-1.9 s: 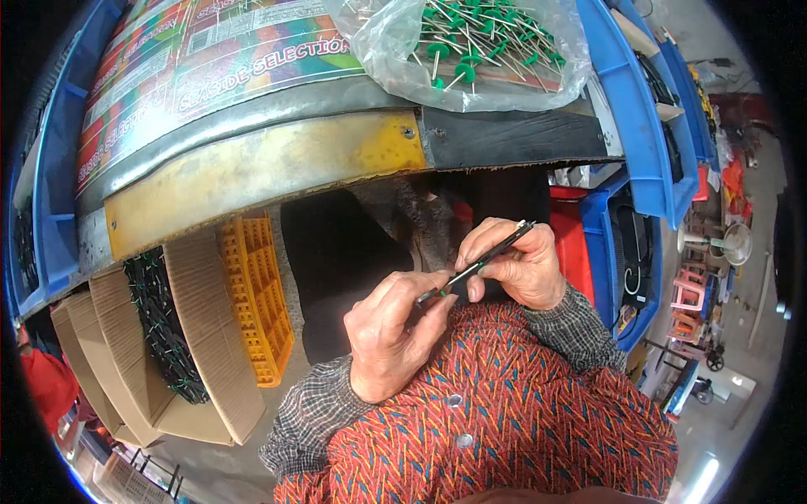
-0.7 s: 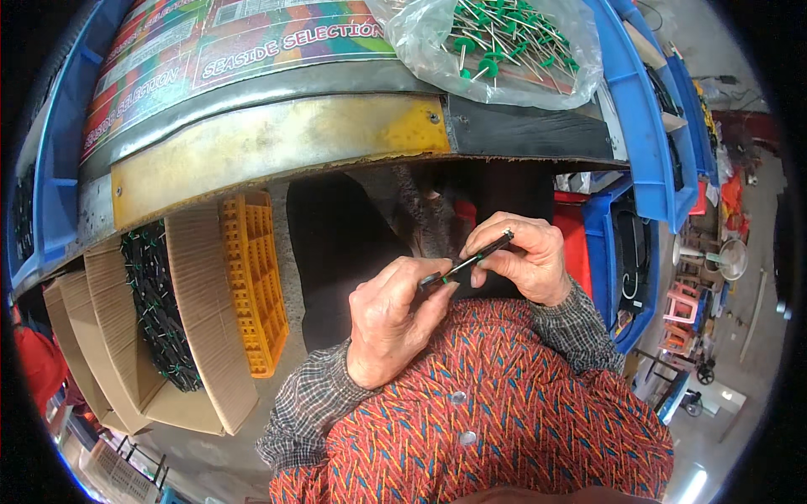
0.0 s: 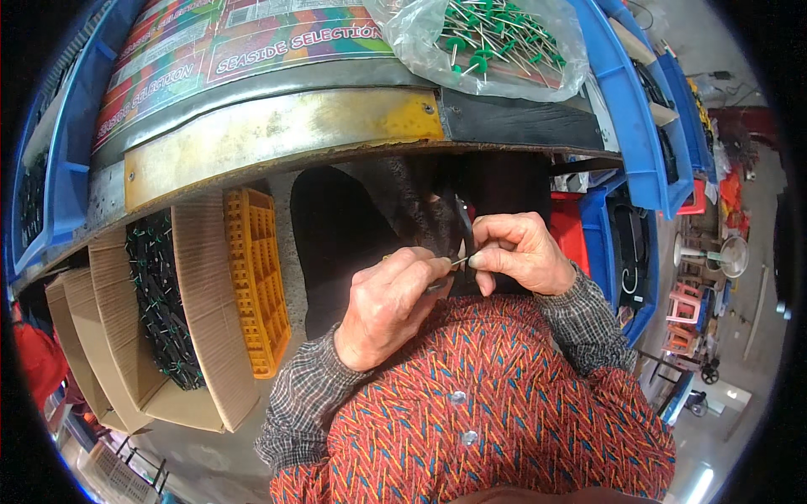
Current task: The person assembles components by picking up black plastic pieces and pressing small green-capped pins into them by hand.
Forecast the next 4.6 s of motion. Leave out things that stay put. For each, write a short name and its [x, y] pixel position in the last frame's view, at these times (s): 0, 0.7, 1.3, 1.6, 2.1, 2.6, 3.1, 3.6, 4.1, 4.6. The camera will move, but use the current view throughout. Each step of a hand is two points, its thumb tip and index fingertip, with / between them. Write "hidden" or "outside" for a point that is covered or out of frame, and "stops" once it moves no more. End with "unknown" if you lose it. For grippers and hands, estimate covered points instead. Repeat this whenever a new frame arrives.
right hand: [473, 258]/[469, 257] [472, 263]/[466, 256] [469, 269]/[463, 272] [470, 262]/[461, 254] [482, 258]/[473, 246] [483, 252]/[475, 240] [479, 254]/[472, 240] [478, 254]/[471, 244] [469, 264]/[465, 269] [471, 263]/[458, 249]

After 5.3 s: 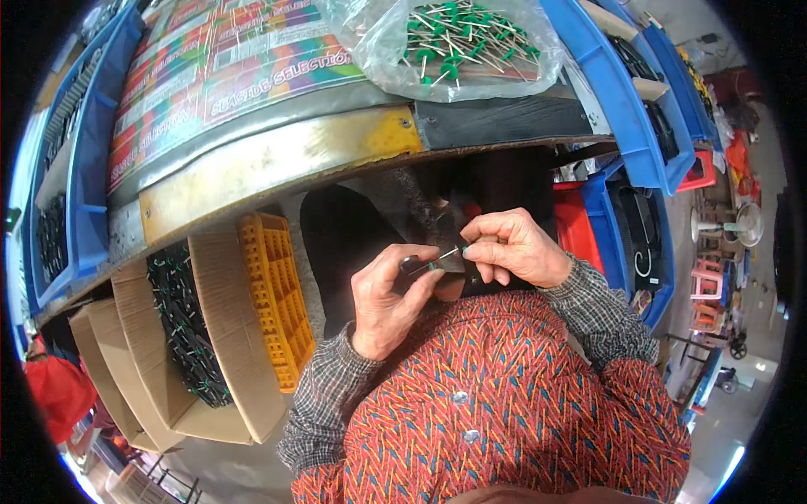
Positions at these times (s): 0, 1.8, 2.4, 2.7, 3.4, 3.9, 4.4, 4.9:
black plastic strips assembled on a metal pin with green gear: [444, 257] [427, 232] [422, 240] [423, 245] [413, 241] [410, 253] [405, 268] [414, 273]
left hand: [433, 274]/[431, 254] [425, 255]/[399, 186] [420, 256]/[379, 169] [420, 259]/[384, 173] [396, 230]/[382, 192] [371, 224]/[383, 208] [346, 241]/[382, 228] [339, 244]/[391, 238]
right hand: [469, 250]/[460, 253] [424, 303]/[430, 180] [421, 279]/[417, 181] [423, 279]/[417, 186] [429, 271]/[425, 194] [421, 283]/[414, 210] [414, 291]/[404, 228] [420, 291]/[410, 244]

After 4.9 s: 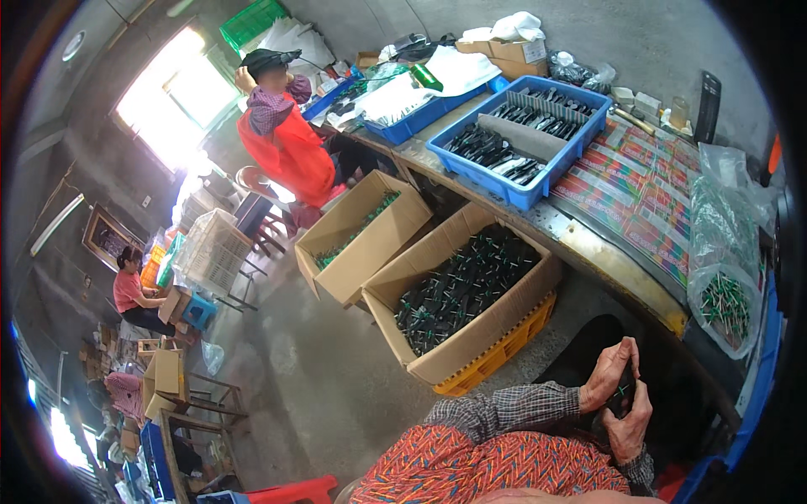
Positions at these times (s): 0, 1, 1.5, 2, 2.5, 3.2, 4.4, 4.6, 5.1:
black plastic strips assembled on a metal pin with green gear: [622, 392] [619, 379] [624, 381] [613, 390] [608, 384] [603, 384] [625, 384] stops
left hand: [625, 341]/[632, 366] [623, 347]/[634, 350] [633, 361]/[639, 356] [553, 294]/[556, 233] [582, 322]/[583, 248] [586, 365]/[598, 290] [609, 365]/[618, 343] [612, 389]/[624, 362] [617, 390]/[635, 352]

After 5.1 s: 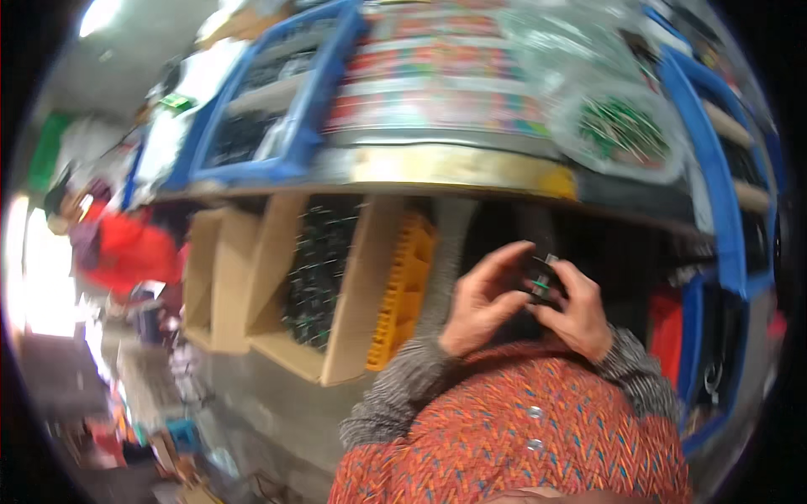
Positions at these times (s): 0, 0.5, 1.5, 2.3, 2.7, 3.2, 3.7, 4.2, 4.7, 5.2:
black plastic strips assembled on a metal pin with green gear: [540, 282] [547, 275] [511, 289] [529, 286] [542, 282] [537, 285] [531, 282] stops
left hand: [531, 297]/[528, 243] [535, 288]/[535, 236] [283, 383]/[269, 259] [385, 362]/[303, 251] [527, 300]/[514, 246] [526, 299]/[526, 251] [519, 276]/[524, 259] [516, 274]/[520, 256] stops
right hand: [535, 305]/[545, 267] [545, 296]/[550, 269] [512, 316]/[521, 271] [527, 312]/[543, 273] [543, 306]/[555, 269] [535, 313]/[545, 275] [540, 290]/[538, 287] [541, 288]/[539, 300] [538, 293]/[537, 303] [536, 294]/[536, 306]

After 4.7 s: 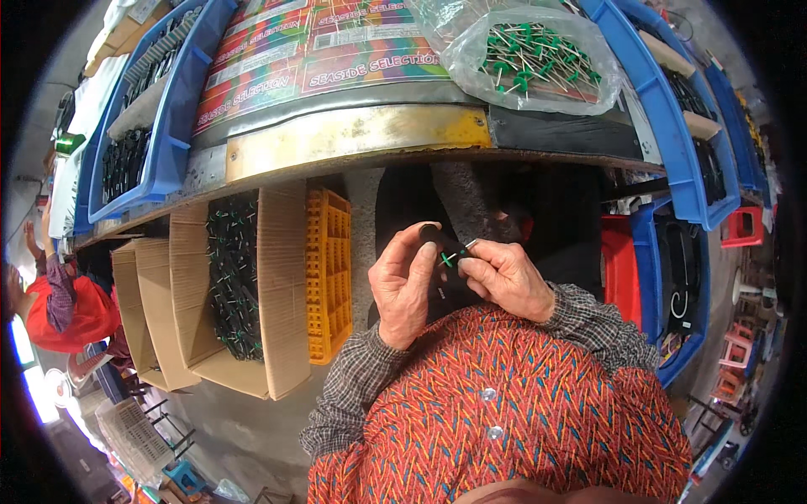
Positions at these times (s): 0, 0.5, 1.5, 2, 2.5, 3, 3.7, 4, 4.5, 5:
left hand: [432, 248]/[433, 226] [431, 245]/[433, 225] [430, 245]/[436, 235] [430, 236]/[439, 231] [443, 233]/[449, 228] stops
right hand: [463, 264]/[465, 275] [462, 266]/[465, 279] [461, 271]/[465, 286] [449, 261]/[452, 263] [460, 265]/[467, 260] [454, 260]/[470, 266] [455, 261]/[478, 263] stops

